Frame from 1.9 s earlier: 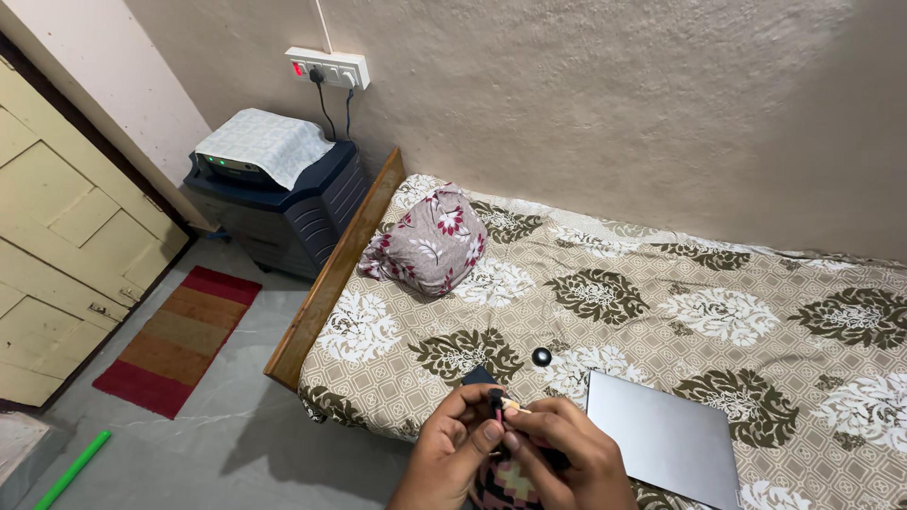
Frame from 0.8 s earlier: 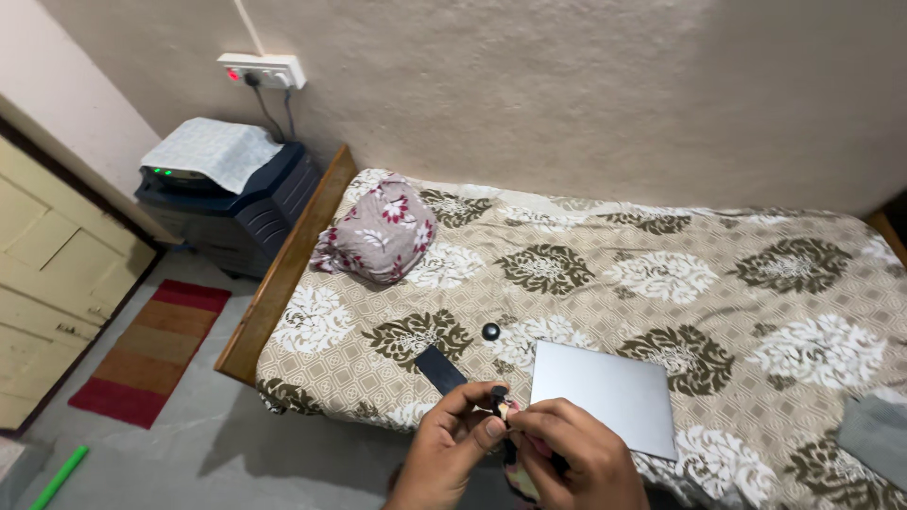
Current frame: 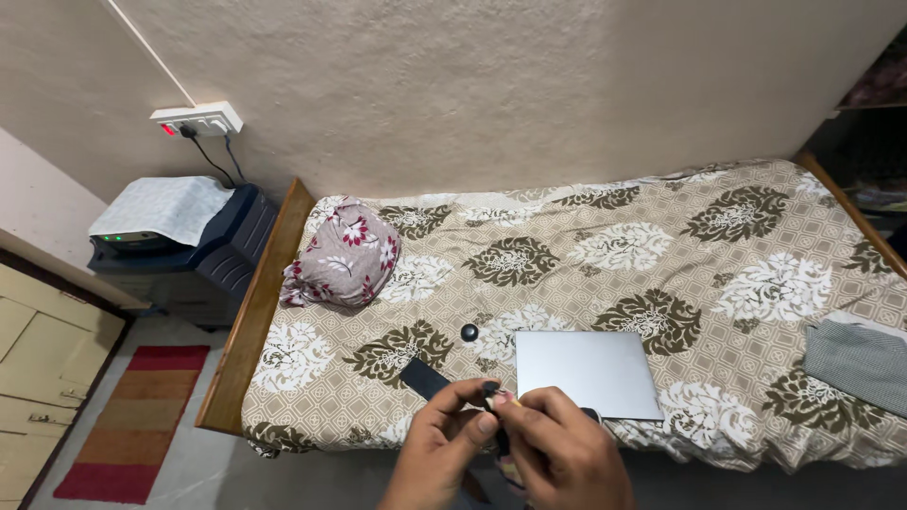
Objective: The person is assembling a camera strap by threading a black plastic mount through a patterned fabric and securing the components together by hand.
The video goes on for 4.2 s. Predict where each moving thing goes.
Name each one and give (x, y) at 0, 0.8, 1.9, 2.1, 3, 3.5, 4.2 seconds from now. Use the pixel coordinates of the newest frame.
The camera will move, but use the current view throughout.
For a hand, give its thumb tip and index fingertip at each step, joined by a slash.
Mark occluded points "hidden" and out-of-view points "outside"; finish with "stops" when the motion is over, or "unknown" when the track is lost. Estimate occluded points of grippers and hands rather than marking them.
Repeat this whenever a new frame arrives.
small black plastic mount: (490, 395) (389, 363) (342, 346) (351, 351) (393, 349) (418, 356) (444, 380)
pink, black and cream patterned fabric: (510, 465) (386, 413) (344, 395) (353, 400) (394, 394) (431, 402) (465, 448)
left hand: (489, 419)/(494, 389) (384, 379)/(397, 359) (332, 363)/(350, 340) (344, 367)/(361, 345) (387, 368)/(400, 346) (415, 377)/(424, 351) (444, 401)/(448, 370)
right hand: (512, 431)/(497, 399) (386, 383)/(382, 361) (348, 369)/(339, 349) (360, 374)/(348, 355) (398, 368)/(390, 353) (432, 373)/(421, 355) (463, 420)/(455, 403)

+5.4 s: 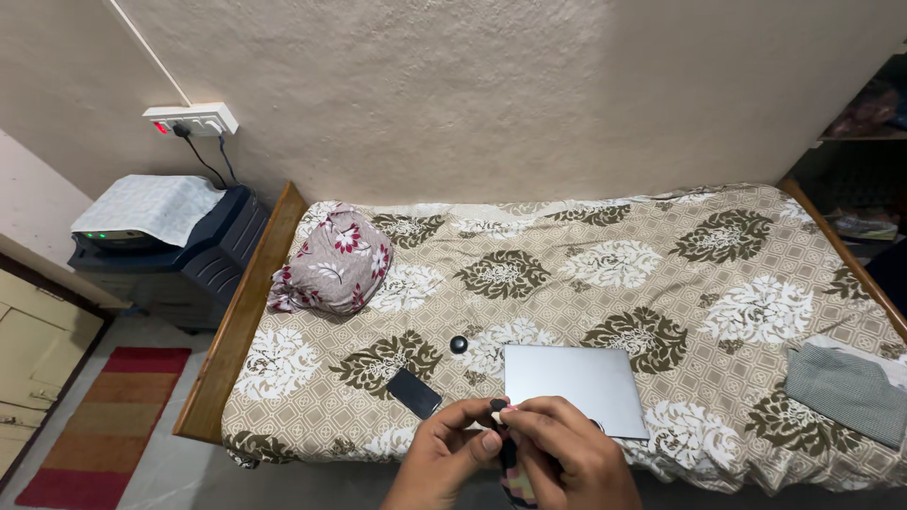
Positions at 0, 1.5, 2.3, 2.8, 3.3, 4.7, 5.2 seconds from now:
small black plastic mount: (497, 412) (407, 366) (405, 384) (401, 387) (410, 392) (440, 357) (427, 354)
pink, black and cream patterned fabric: (517, 477) (421, 431) (417, 451) (411, 455) (419, 448) (435, 418) (418, 421)
left hand: (494, 436)/(500, 408) (402, 384)/(413, 359) (401, 406)/(412, 379) (396, 411)/(409, 381) (403, 414)/(415, 387) unknown
right hand: (524, 440)/(509, 417) (428, 402)/(415, 386) (414, 421)/(409, 409) (409, 421)/(406, 405) (419, 413)/(409, 394) (440, 371)/(459, 329) (430, 363)/(448, 324)

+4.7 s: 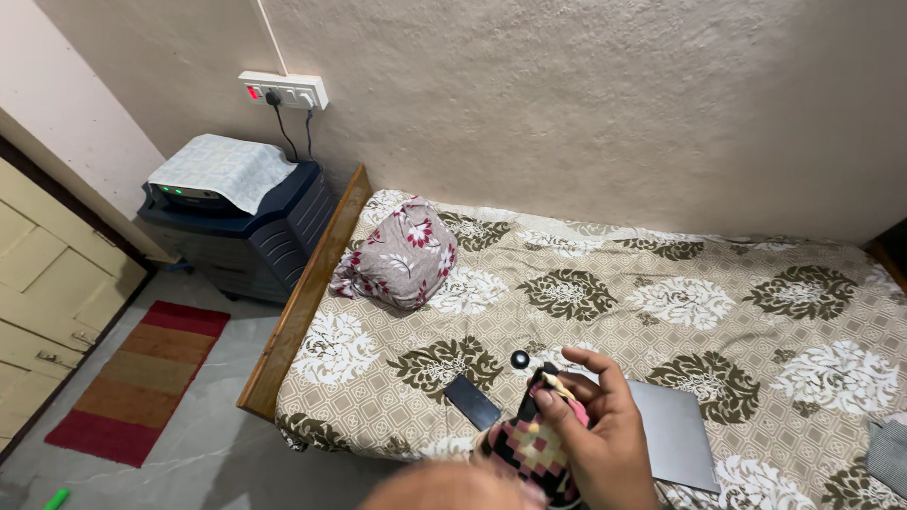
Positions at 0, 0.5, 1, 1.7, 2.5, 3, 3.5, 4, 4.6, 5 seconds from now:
small black plastic mount: (540, 382) (530, 378) (532, 374) (525, 381) (516, 389) (518, 387) (520, 357) (524, 341) (534, 331) (529, 325)
pink, black and cream patterned fabric: (531, 446) (517, 447) (521, 442) (525, 453) (530, 466) (550, 433) (563, 389) (556, 375) (574, 355) (568, 353)
right hand: (542, 398)/(559, 356) (535, 389)/(552, 350) (538, 386)/(555, 347) (571, 393)/(586, 360) (526, 436)/(527, 419) (561, 401)/(545, 367) (574, 364)/(557, 335) (567, 359)/(553, 329) (572, 348)/(566, 317) (569, 347)/(565, 321)

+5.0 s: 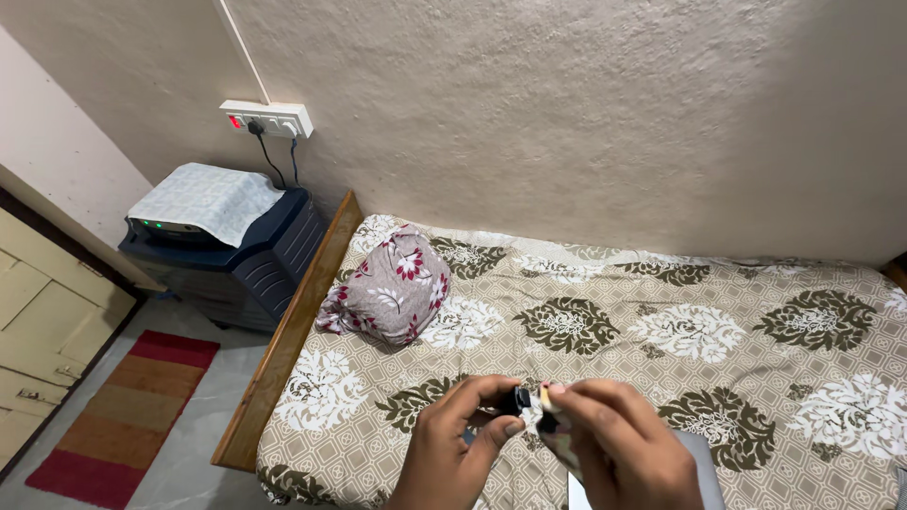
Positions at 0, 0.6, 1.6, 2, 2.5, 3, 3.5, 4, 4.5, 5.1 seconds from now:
small black plastic mount: (514, 401) (515, 400) (483, 390) (503, 424) (487, 456) (500, 486) (490, 482) (477, 485) (472, 495) (473, 492)
pink, black and cream patterned fabric: (558, 436) (536, 475) (558, 471) (527, 482) (498, 479) outside outside outside outside outside
left hand: (520, 424)/(515, 388) (503, 413)/(500, 379) (490, 411)/(486, 379) (496, 433)/(504, 405) (477, 463)/(493, 437) (490, 506)/(502, 473) outside/(489, 469) (465, 499)/(478, 465) (459, 505)/(474, 466) (461, 507)/(472, 469)
right hand: (560, 427)/(555, 397) (540, 444)/(522, 417) (556, 432)/(541, 407) (544, 453)/(525, 410) (506, 494)/(497, 465) outside/(515, 506) outside outside outside outside

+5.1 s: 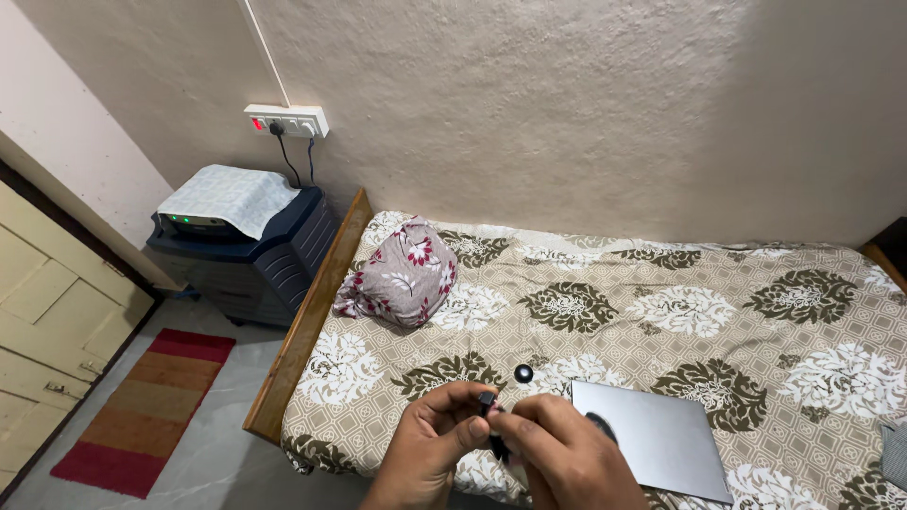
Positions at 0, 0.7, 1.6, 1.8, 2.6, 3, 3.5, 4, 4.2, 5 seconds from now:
pink, black and cream patterned fabric: (516, 468) (521, 467) (522, 455) (524, 454) (516, 482) (513, 485) (531, 488) (529, 476) (520, 480) (521, 466)
right hand: (510, 450)/(493, 420) (524, 438)/(508, 412) (531, 436)/(502, 403) (533, 432)/(503, 396) (515, 457)/(492, 427) (509, 463)/(490, 439) (521, 467)/(504, 441) (524, 467)/(507, 436) (527, 460)/(512, 427) (516, 439)/(511, 415)

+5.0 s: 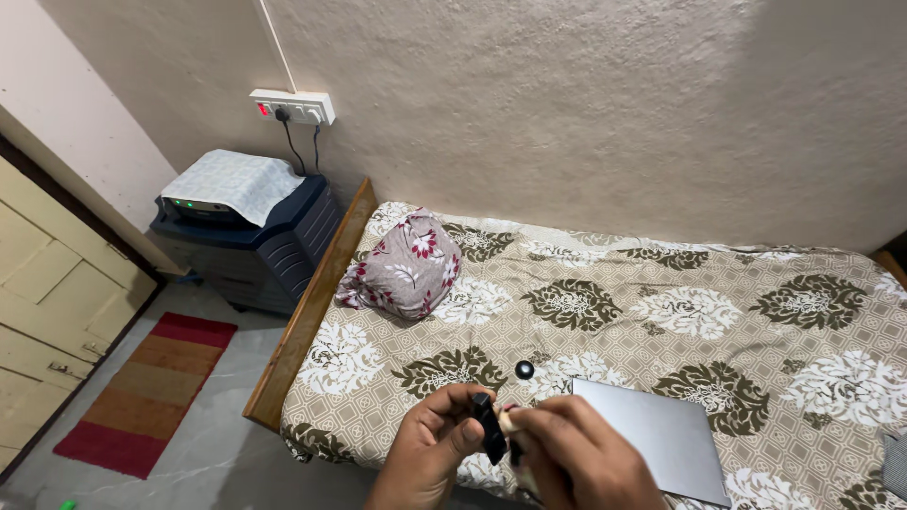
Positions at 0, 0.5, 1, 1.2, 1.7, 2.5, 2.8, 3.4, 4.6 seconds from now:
pink, black and cream patterned fabric: (524, 470) (508, 487) (525, 477) (509, 489) (528, 479) (507, 468) (512, 469) (522, 478) (508, 481)

